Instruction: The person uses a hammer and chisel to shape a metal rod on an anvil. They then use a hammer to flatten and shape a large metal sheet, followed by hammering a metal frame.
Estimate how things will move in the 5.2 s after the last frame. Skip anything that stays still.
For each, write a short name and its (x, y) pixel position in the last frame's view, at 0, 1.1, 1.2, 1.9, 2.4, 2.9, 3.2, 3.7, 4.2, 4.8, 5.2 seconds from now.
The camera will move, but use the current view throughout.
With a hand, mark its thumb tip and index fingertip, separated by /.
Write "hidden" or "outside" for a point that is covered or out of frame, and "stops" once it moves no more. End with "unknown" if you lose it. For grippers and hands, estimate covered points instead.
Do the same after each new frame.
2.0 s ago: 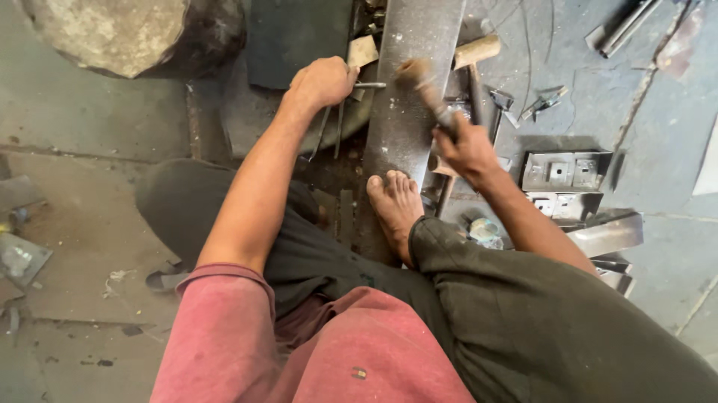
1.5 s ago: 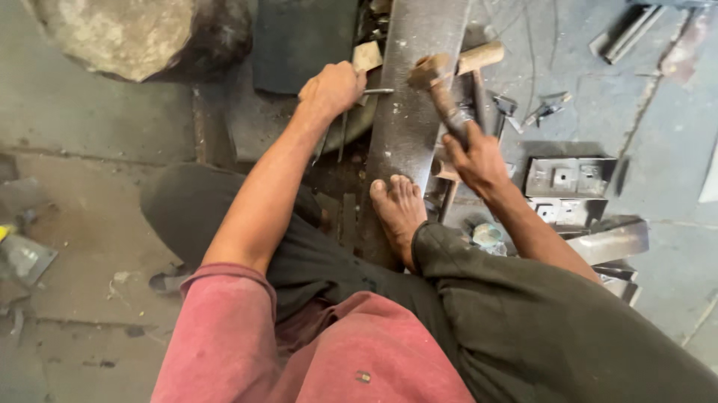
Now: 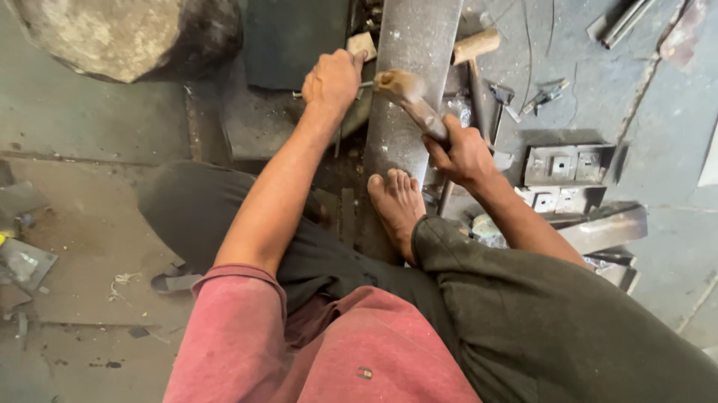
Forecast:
metal-headed hammer with wooden handle: (416, 105) (427, 99) (438, 102) (432, 89) (440, 81) (441, 80) (436, 77) (435, 95) (419, 95) (438, 78) (428, 85)
thin metal rod (chisel): (348, 87) (353, 88) (363, 79) (365, 83) (362, 81) (361, 80) (362, 81) (363, 80) (361, 81) (354, 79) (348, 81)
left hand: (364, 53)/(350, 69) (364, 48)/(347, 68) (372, 61)/(356, 75) (365, 85)/(359, 95) (367, 75)/(359, 84) (368, 70)/(357, 87) (369, 68)/(355, 81) (370, 67)/(355, 80) (369, 63)/(356, 73) (361, 56)/(349, 70) (358, 53)/(346, 68)
right hand: (429, 140)/(446, 133) (434, 135)/(452, 135) (438, 138)/(450, 136) (436, 127)/(452, 123) (440, 126)/(450, 122) (441, 126)/(445, 119) (436, 121)/(449, 120) (436, 127)/(443, 121) (433, 128)/(441, 124) (436, 123)/(444, 119) (431, 122)/(442, 121)

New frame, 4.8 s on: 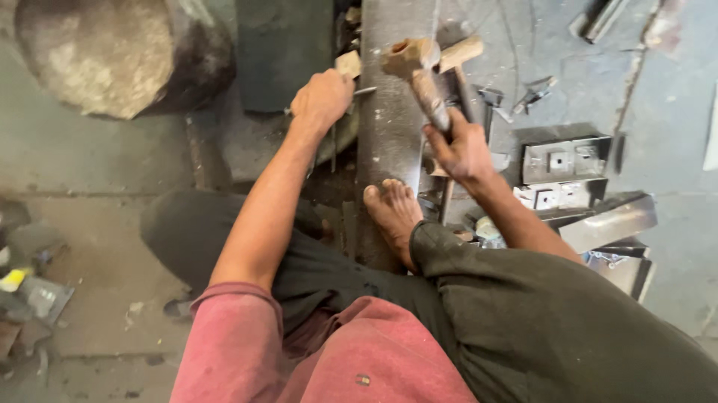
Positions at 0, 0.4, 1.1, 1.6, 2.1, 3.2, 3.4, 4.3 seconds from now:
metal-headed hammer with wooden handle: (425, 87) (416, 95) (418, 118) (421, 106) (407, 109) (413, 112) (419, 95) (412, 105)
left hand: (349, 73)/(340, 88) (347, 71)/(337, 86) (345, 105)/(344, 95) (347, 101)/(343, 102) (355, 96)/(349, 101) (352, 86)/(341, 96) (350, 82)/(337, 93) (349, 73)/(333, 84)
right hand: (428, 130)/(435, 126) (422, 130)/(433, 128) (418, 153)/(433, 150) (424, 141)/(434, 135) (423, 144)/(435, 134) (425, 142)/(437, 134) (427, 135)/(443, 132) (422, 136)/(434, 132)

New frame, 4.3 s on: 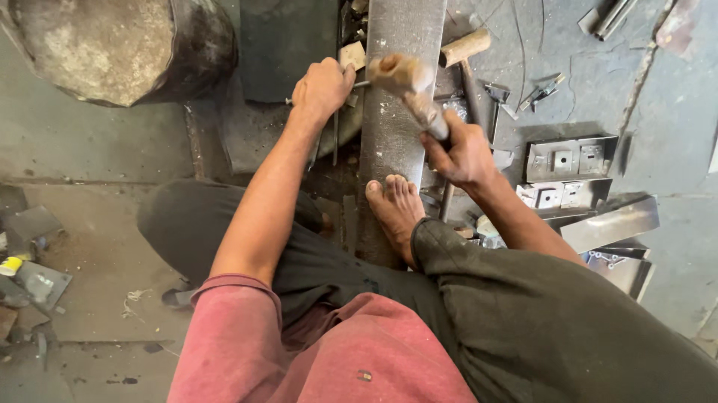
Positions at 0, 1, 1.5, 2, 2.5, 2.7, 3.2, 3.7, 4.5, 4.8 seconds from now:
metal-headed hammer with wooden handle: (416, 98) (421, 77) (461, 100) (458, 165) (456, 163) (456, 164) (456, 165) (457, 166) (459, 168) (468, 181)
thin metal rod (chisel): (343, 87) (344, 84) (344, 87) (410, 58) (413, 73) (414, 73) (397, 79) (382, 122) (352, 112) (352, 129)
left hand: (353, 64)/(336, 75) (359, 55)/(335, 67) (362, 54)/(340, 73) (417, 70)/(418, 50) (424, 75)/(431, 31) (428, 79)/(431, 30) (412, 81)/(404, 27) (396, 112)/(399, 101) (358, 107)/(354, 93) (357, 123)/(350, 117)
right hand: (426, 131)/(438, 127) (429, 121)/(444, 119) (456, 133)/(468, 135) (460, 188)/(471, 180) (455, 184)/(467, 173) (454, 184)/(467, 174) (450, 180)/(465, 173) (448, 181)/(463, 172) (448, 174)/(460, 169) (450, 153)/(459, 148)

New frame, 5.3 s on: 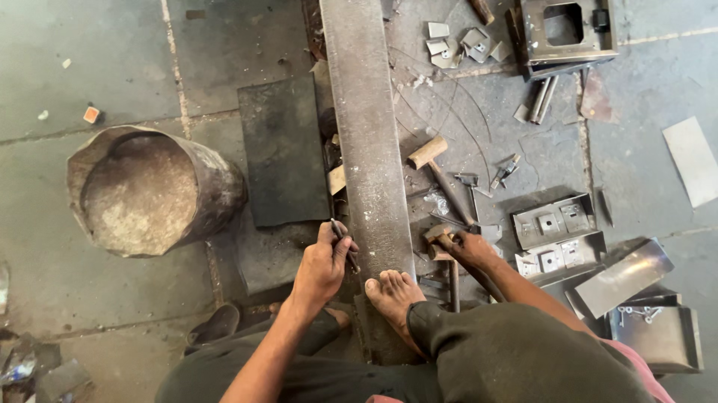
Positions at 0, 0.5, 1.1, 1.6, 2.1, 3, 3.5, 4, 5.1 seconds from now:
thin metal rod (chisel): (344, 244) (335, 247) (344, 237) (369, 179) (373, 199) (376, 199) (379, 203) (378, 209) (382, 209)
flat metal file: hidden hidden hidden hidden hidden (442, 239) (435, 225) (437, 227) (443, 231)
left hand: (347, 238)/(342, 233) (334, 227)/(342, 226) (349, 233)/(351, 220) (371, 184)/(367, 178) (371, 201)/(365, 200) (376, 200)/(361, 206) (378, 204)/(365, 211) (383, 211)/(369, 218) (385, 211)/(369, 214)
right hand: (441, 240)/(453, 236) (448, 235)/(454, 229) (469, 176)/(472, 173) (406, 173)/(410, 167) (401, 161)/(413, 157) (444, 225)/(426, 219) (438, 214)/(425, 207) (433, 211)/(422, 209) (432, 207)/(433, 224)

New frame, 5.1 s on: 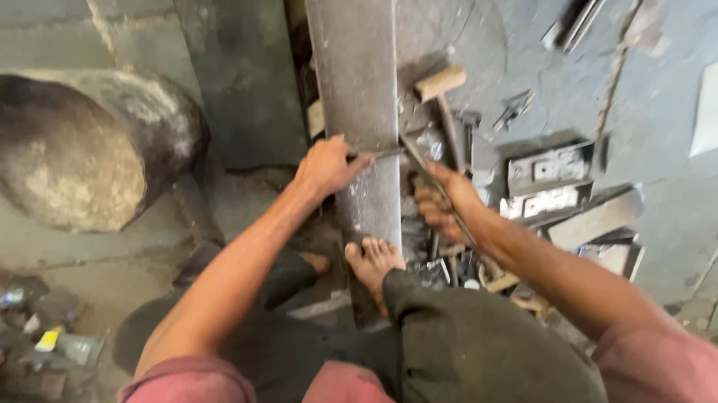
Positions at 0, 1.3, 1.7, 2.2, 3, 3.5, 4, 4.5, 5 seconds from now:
flat metal file: (433, 185) (433, 184) (424, 180) (425, 176) (428, 178) (427, 169) (427, 182) (433, 189) (418, 173)
right hand: (425, 154)/(423, 177) (422, 154)/(413, 162) (425, 162)/(412, 156) (418, 150)/(419, 173) (425, 158)/(417, 163) (436, 167)/(426, 175) (425, 164)/(420, 169) (420, 162)/(416, 172) (419, 156)/(414, 166)

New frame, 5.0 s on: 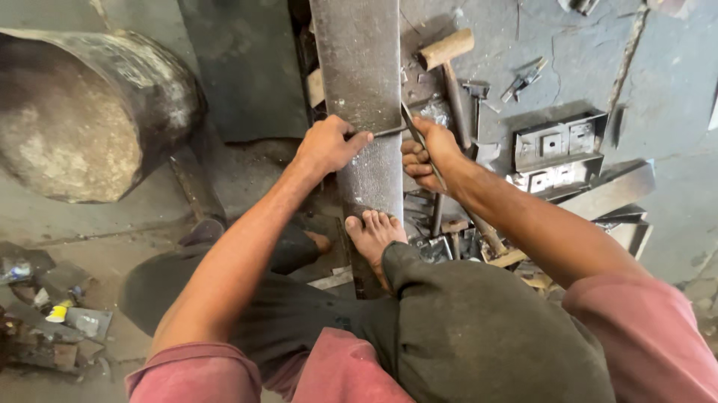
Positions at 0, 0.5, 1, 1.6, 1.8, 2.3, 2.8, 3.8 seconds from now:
flat metal file: (422, 146) (432, 152) (428, 142) (435, 163) (431, 155) (428, 151) (438, 155) (434, 99)
right hand: (423, 127)/(417, 137) (429, 133)/(420, 141) (422, 118)/(421, 137) (436, 149)/(424, 145) (422, 131)/(432, 162) (418, 129)/(413, 144) (425, 131)/(413, 130) (436, 137)/(440, 114)

